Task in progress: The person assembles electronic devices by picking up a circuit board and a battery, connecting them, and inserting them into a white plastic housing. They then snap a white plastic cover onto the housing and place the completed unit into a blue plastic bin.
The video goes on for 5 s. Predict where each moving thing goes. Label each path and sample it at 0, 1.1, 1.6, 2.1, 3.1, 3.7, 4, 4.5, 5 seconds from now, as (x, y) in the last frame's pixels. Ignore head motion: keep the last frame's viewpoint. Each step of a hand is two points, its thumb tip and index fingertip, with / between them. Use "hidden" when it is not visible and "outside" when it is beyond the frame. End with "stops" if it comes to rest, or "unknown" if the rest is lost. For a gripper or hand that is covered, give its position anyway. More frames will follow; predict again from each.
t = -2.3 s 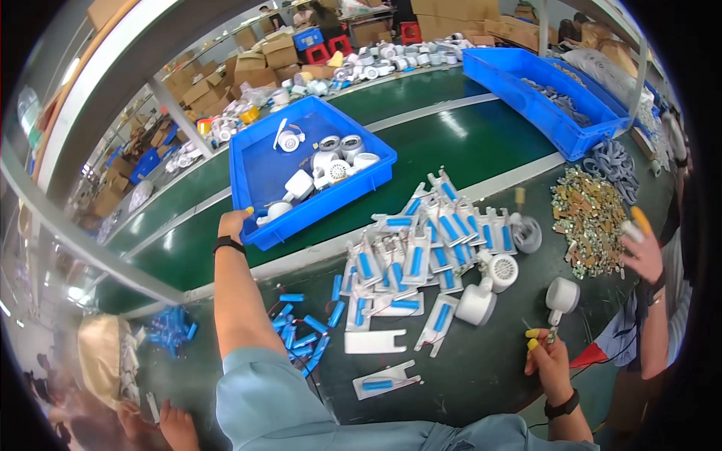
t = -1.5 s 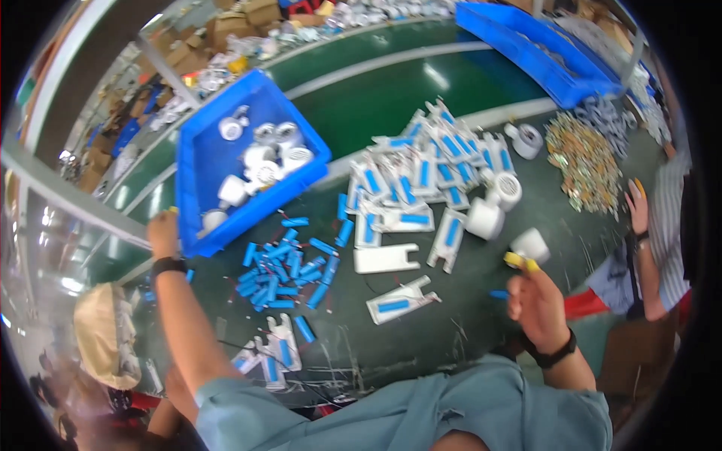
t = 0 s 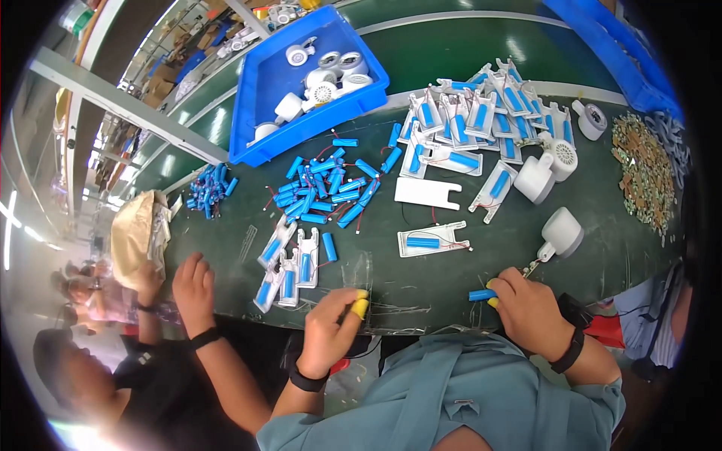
white fan head with wired battery: (562, 232) (560, 243) (537, 251) (531, 243) (197, 226) (191, 240) (188, 248) stops
white fan head with wired battery: (290, 107) (290, 107) (290, 107) (290, 107) (290, 107) (290, 107) (300, 106) (234, 91) (316, 56)
left hand: (357, 307)/(362, 294) (508, 305)/(518, 271) (476, 291)/(483, 274) (476, 291)/(484, 272) (186, 226)/(185, 220) (226, 167)/(219, 163) (304, 125)/(298, 97) (228, 98)/(221, 88) (247, 57)/(307, 43)
right hand: (504, 308)/(496, 290) (544, 280)/(577, 230) (536, 284)/(566, 245) (525, 294)/(550, 259) (527, 298)/(524, 282) (526, 292)/(524, 280) (523, 293)/(522, 281) (521, 292)/(520, 280) (519, 303)/(518, 277)

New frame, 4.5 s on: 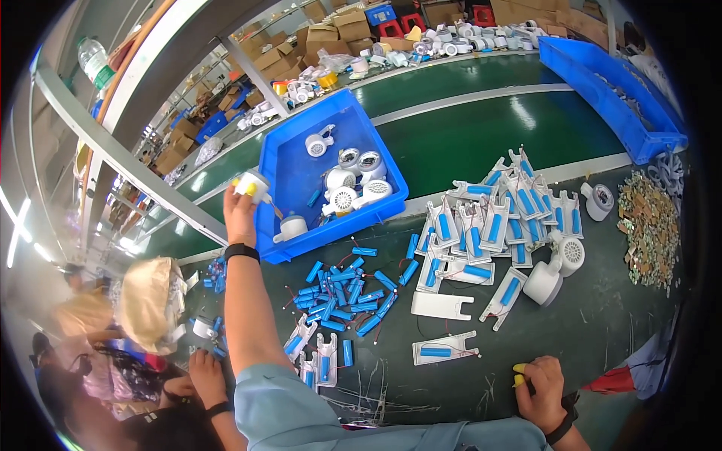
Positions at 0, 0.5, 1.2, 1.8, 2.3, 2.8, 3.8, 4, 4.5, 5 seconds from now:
white fan head with wired battery: (253, 186) (344, 215) (553, 348) (524, 346) (526, 362) (515, 360) (522, 355) (513, 358) (509, 354) (460, 404)
left hand: (247, 191)/(240, 178) (274, 197)/(331, 176) (507, 413)/(518, 384) (470, 391)/(478, 371) (466, 389)/(476, 376) (455, 388)/(462, 375) (468, 386)/(475, 373) (458, 390)/(465, 376) (455, 385)/(459, 371) (426, 415)/(432, 399)
right hand: (523, 382)/(522, 373) (519, 397)/(518, 377) (535, 375)/(522, 373) (532, 383)/(563, 334) (520, 385)/(540, 343) (507, 387)/(530, 341) (521, 380)/(533, 333) (509, 384)/(527, 336) (507, 383)/(524, 332) (485, 413)/(486, 374)

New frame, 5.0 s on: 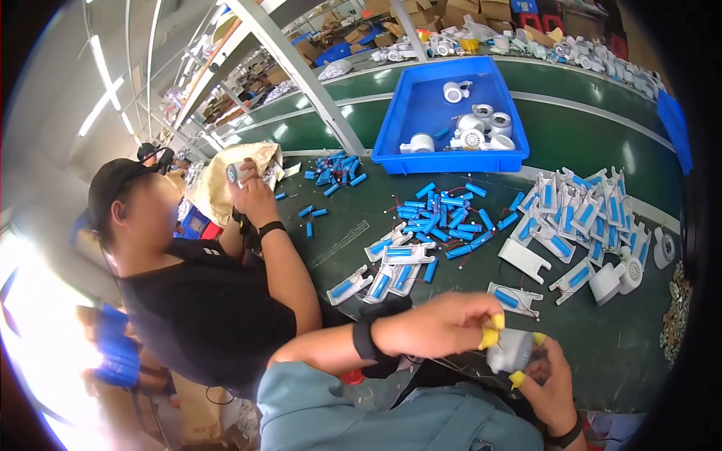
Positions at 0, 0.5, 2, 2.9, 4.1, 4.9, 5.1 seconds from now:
white fan head with wired battery: (511, 351) (370, 171) (331, 198) (331, 198) hidden hidden hidden
white fan head with battery holder: (469, 124) (469, 124) (471, 108) (574, 341) (564, 370) (548, 378) (546, 379)
left hand: (490, 339)/(500, 325) (346, 179)/(350, 171) (463, 115)/(450, 97) (560, 348)/(585, 308) (502, 356)/(519, 346) (498, 351)/(518, 333) (497, 352)/(519, 330)
right hand: (518, 379)/(535, 340) (525, 381)/(533, 350) (541, 364)/(549, 337) (569, 356)/(572, 324) (543, 394)/(575, 338) (524, 405)/(568, 343) (524, 405)/(566, 344)

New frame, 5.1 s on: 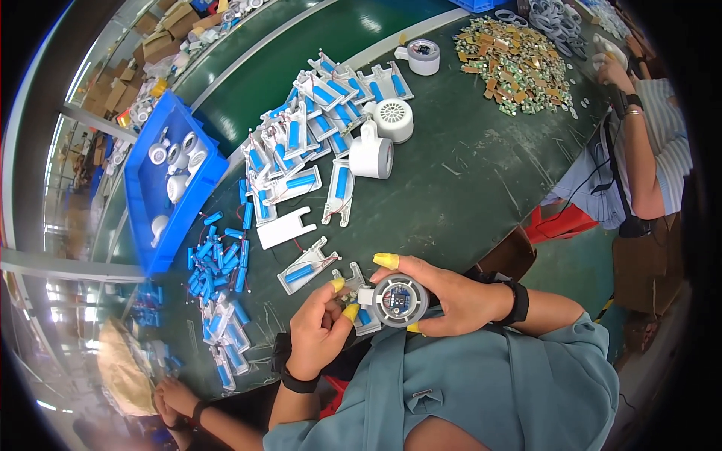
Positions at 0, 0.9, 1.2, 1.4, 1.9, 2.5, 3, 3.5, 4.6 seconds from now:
white fan head with battery holder: (398, 300) (407, 301) (379, 321) (213, 334) (159, 337) (161, 346) stops
left hand: (349, 311)/(339, 283) (345, 322)/(347, 303) (303, 350)/(311, 334) (191, 334)/(198, 326) (161, 343)/(167, 346) (167, 383)/(167, 387) (160, 368)/(149, 359) (144, 350)/(133, 341) (108, 272)/(102, 267)
right hand: (417, 326)/(378, 258) (427, 337)/(379, 256) (417, 346)/(365, 263) (409, 338)/(359, 275) (413, 310)/(379, 270) (404, 279)/(390, 260) (420, 256)/(406, 243) (420, 234)/(405, 228) (435, 226)/(411, 225)

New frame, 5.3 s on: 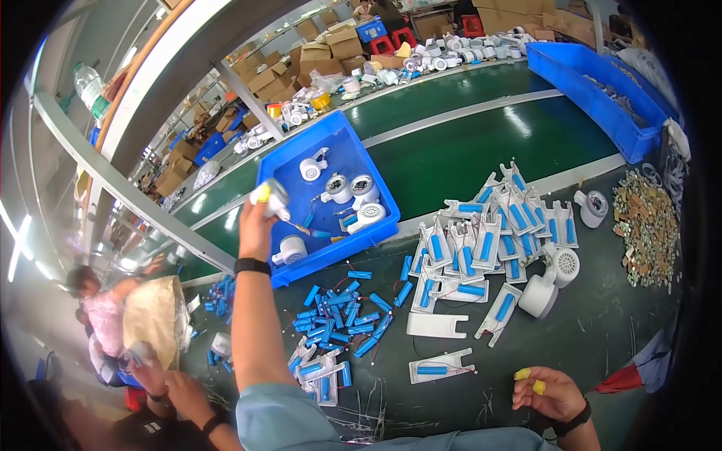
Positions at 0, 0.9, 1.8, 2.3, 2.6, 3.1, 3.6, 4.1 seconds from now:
white fan head with wired battery: (270, 198) (515, 392) (528, 382) (525, 382) (526, 382) (523, 383) (526, 382) (514, 400)
left hand: (263, 192)/(271, 186) (506, 351)/(524, 362) (458, 401)/(466, 395) (461, 402)/(467, 396) (461, 402)/(465, 397) (460, 403)/(463, 397) (465, 411)/(467, 391) (466, 432)/(473, 426)
right hand: (538, 383)/(520, 376) (495, 419)/(529, 357) (504, 407)/(537, 354) (504, 408)/(536, 356) (505, 409)/(536, 356) (502, 411)/(532, 358) (506, 409)/(534, 356) (501, 429)/(513, 379)

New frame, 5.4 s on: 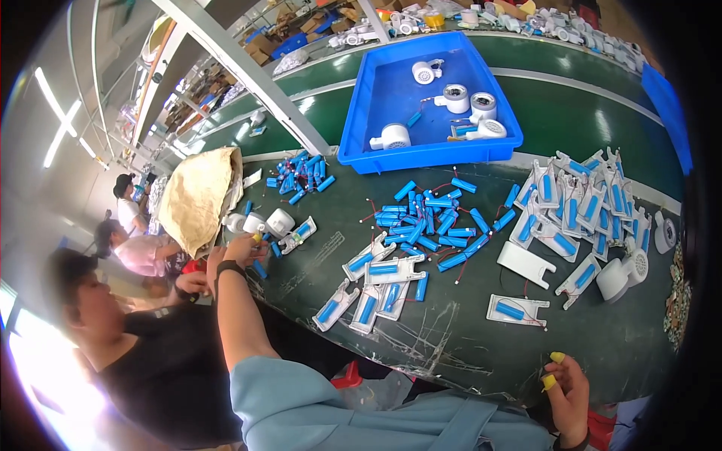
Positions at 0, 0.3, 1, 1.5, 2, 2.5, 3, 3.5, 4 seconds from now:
white fan head with wired battery: (455, 98) (455, 98) (453, 99) (428, 85) (606, 225) (610, 359) (605, 365) (593, 383) (596, 384)
left hand: (257, 239)/(261, 236) (250, 196)/(247, 202) (438, 108)/(433, 88) (427, 91)/(410, 76) (551, 220)/(540, 157) (561, 343)/(569, 324) (529, 373)/(545, 357) (519, 379)/(537, 369) (524, 383)/(545, 370)
right hand: (548, 382)/(556, 357) (550, 387)/(557, 363) (567, 375)/(574, 353) (566, 372)/(572, 349) (560, 383)/(599, 321) (602, 374)/(595, 338) (601, 391)/(595, 346) (569, 408)/(586, 351) (570, 411)/(584, 352)

